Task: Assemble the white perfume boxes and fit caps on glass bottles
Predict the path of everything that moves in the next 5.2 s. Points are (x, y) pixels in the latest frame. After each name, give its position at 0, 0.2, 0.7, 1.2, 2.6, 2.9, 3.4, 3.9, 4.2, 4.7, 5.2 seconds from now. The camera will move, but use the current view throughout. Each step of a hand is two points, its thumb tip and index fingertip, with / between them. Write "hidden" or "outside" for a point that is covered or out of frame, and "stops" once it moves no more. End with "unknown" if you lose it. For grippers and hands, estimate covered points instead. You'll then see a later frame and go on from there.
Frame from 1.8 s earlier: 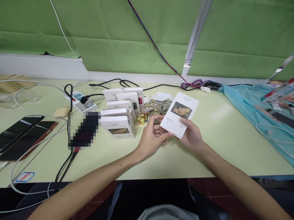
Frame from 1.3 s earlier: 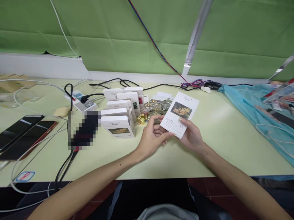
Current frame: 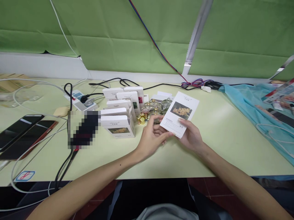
white perfume box with flower picture: (180, 114) (180, 114) (178, 115) (178, 115) (178, 115) (178, 116) (175, 117) (171, 119) (166, 122) (162, 126) (161, 129)
left hand: (175, 133)/(164, 120) (175, 133)/(164, 120) (175, 133)/(164, 120) (175, 135)/(164, 121) (176, 137)/(166, 119) (176, 139)/(166, 118) (173, 131)/(164, 122) (169, 127)/(158, 116) (169, 130)/(154, 114) (169, 130)/(153, 113) (154, 121)/(154, 114)
right hand: (177, 119)/(171, 116) (177, 119)/(172, 116) (177, 119)/(170, 116) (176, 120)/(170, 117) (177, 119)/(172, 116) (176, 120)/(171, 115) (171, 124)/(169, 117) (165, 129)/(168, 113) (160, 139)/(163, 114) (162, 138)/(164, 113) (160, 140)/(164, 118)

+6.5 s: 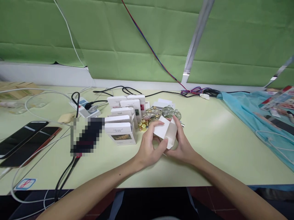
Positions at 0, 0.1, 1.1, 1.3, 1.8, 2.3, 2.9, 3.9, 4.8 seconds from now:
white perfume box with flower picture: (167, 133) (169, 134) (169, 134) (169, 134) (169, 134) (165, 135) (161, 134) (160, 133) (157, 131)
left hand: (168, 138)/(164, 126) (171, 141)/(166, 125) (175, 141)/(168, 124) (174, 140)/(169, 125) (174, 141)/(168, 124) (159, 131)/(163, 124) (154, 128)/(159, 122) (153, 134)/(157, 128) (169, 166)/(172, 166)
right hand: (161, 148)/(173, 115) (162, 148)/(174, 115) (167, 146)/(171, 121) (168, 146)/(171, 121) (167, 147)/(170, 121) (161, 150)/(173, 116) (159, 147)/(171, 118) (158, 146)/(170, 116) (168, 141)/(171, 118)

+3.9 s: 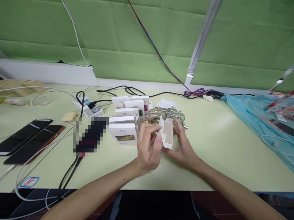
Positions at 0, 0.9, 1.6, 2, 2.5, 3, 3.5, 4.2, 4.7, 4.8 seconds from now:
plain white cardboard box insert: hidden (167, 104) (167, 104) (166, 103) (161, 105) (161, 105) (162, 103) (173, 93) (186, 112) (190, 115)
left hand: (158, 136)/(161, 129) (174, 169)/(177, 168) (186, 179)/(173, 176) (186, 179)/(172, 176) (187, 180)/(173, 176) (189, 180)/(174, 174) (188, 178)/(174, 173) (184, 169)/(172, 168) (178, 156)/(172, 161) (177, 154)/(171, 159)
right hand: (161, 147)/(174, 118) (172, 142)/(175, 119) (172, 126)/(169, 122) (164, 101)/(163, 99) (159, 111)/(159, 102) (161, 112)/(161, 102) (160, 107)/(163, 101) (167, 96)/(175, 86) (181, 110)/(193, 97) (185, 111)/(196, 100)

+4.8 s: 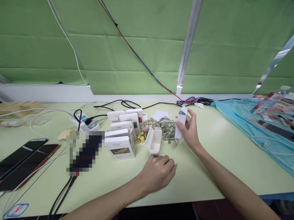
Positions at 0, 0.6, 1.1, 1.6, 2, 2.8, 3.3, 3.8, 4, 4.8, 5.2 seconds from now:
plain white cardboard box insert: (181, 124) (178, 133) (175, 137) (174, 142) (170, 147) (169, 148) (168, 148) (172, 143) (173, 143) (177, 144) (178, 144)
left hand: (174, 164)/(168, 170) (166, 156)/(162, 162) (168, 159)/(166, 166) (169, 158)/(172, 153) (168, 158)/(165, 142) (169, 160)/(168, 146) (170, 159)/(167, 146) (174, 162)/(163, 139) (175, 162)/(161, 138) (182, 165)/(165, 135) (180, 164)/(166, 135)
right hand: (176, 121)/(185, 109) (175, 133)/(178, 116) (174, 141)/(175, 117) (176, 146)/(173, 121) (171, 157)/(168, 126) (171, 163)/(169, 129) (170, 162)/(170, 129) (176, 159)/(176, 128) (178, 158)/(177, 129) (182, 161)/(181, 129) (184, 162)/(182, 129)

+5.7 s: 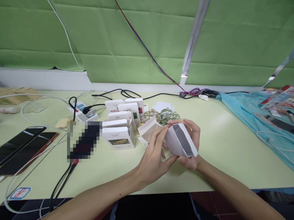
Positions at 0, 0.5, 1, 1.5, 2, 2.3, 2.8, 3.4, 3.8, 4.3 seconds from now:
right hand: (180, 161)/(185, 123) (179, 163)/(184, 123) (179, 163)/(183, 125) (176, 166)/(181, 127) (173, 169)/(182, 128) (174, 170)/(183, 128) (175, 169)/(180, 128) (178, 164)/(176, 129) (174, 159)/(170, 128) (172, 159)/(168, 131)

